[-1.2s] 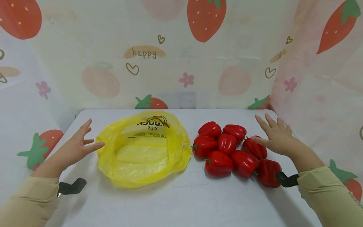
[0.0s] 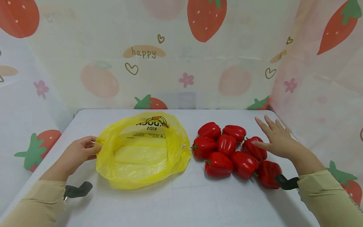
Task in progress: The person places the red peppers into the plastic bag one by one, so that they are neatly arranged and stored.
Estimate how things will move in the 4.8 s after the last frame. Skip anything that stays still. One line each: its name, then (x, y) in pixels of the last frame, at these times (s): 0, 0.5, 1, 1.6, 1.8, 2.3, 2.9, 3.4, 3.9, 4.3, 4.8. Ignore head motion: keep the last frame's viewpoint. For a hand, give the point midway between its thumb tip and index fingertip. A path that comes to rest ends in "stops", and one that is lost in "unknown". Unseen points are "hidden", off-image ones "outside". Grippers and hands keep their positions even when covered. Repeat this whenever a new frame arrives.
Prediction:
red bell pepper: (269, 175) (269, 175) (269, 175) (269, 175) (269, 175) (269, 175) (269, 174) (269, 172) (270, 172) (275, 167) (274, 151)
right hand: (247, 130) (249, 129) (258, 129) (263, 142) (264, 148) (263, 162) (262, 169) (263, 166) (264, 166) (270, 162) (268, 148)

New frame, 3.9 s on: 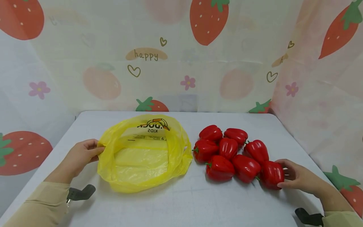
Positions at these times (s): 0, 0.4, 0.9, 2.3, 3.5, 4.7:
red bell pepper: (272, 175) (277, 170) (276, 154) (221, 124) (158, 130) (130, 148)
right hand: (266, 170) (273, 166) (270, 151) (219, 123) (159, 128) (132, 144)

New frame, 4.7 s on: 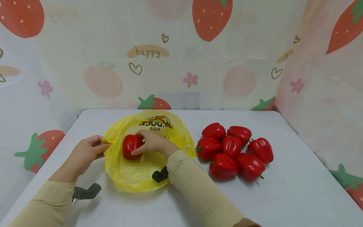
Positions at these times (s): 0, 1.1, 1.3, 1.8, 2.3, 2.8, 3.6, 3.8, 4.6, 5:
red bell pepper: (133, 147) (128, 144) (128, 143) stops
right hand: (134, 143) (130, 141) (130, 141) (131, 138) (134, 138) (138, 138) (164, 119) (173, 114) (218, 114) (237, 121)

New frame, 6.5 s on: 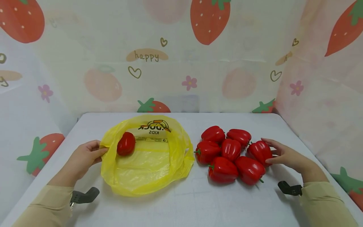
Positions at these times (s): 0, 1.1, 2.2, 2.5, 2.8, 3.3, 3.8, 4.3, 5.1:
red bell pepper: (260, 153) (259, 155) (258, 154) (259, 153) (261, 149) (263, 143) (253, 136) (232, 129) (194, 130)
right hand: (255, 148) (254, 151) (253, 151) (254, 149) (257, 146) (257, 140) (249, 134) (230, 127) (194, 127)

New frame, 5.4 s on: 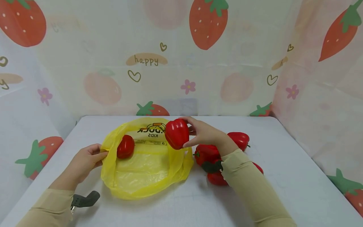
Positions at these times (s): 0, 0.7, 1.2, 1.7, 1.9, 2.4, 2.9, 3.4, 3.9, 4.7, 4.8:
red bell pepper: (177, 134) (151, 140) (147, 141) (144, 146) (143, 146) (142, 143) stops
right hand: (177, 131) (153, 137) (150, 138) (146, 141) (145, 142) (145, 138) (145, 139) (149, 138) (152, 134) (175, 121) (180, 120)

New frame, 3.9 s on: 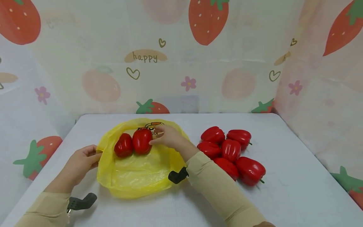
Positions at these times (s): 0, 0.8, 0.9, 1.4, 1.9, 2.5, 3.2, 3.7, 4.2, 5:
red bell pepper: (251, 171) (251, 171) (251, 171) (251, 171) (251, 171) (251, 171) (254, 174) (256, 169) (256, 166) (248, 160)
right hand: (152, 133) (175, 120) (180, 118) (207, 121) (224, 134) (233, 147) (241, 164) (248, 162) (251, 160) (248, 151)

